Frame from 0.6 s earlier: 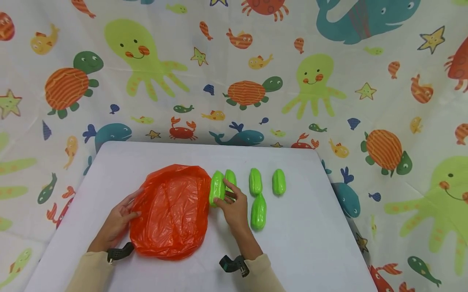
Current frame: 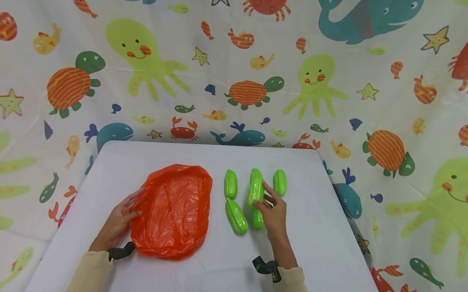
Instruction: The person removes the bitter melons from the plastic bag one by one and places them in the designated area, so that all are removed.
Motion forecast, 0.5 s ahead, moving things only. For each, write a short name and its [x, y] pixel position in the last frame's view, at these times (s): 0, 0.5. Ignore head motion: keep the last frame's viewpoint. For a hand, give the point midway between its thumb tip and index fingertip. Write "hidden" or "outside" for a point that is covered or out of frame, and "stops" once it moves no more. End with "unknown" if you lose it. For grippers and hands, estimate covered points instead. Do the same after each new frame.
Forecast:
green bitter melon: [256, 189] [278, 201]
right hand: [254, 193] [277, 203]

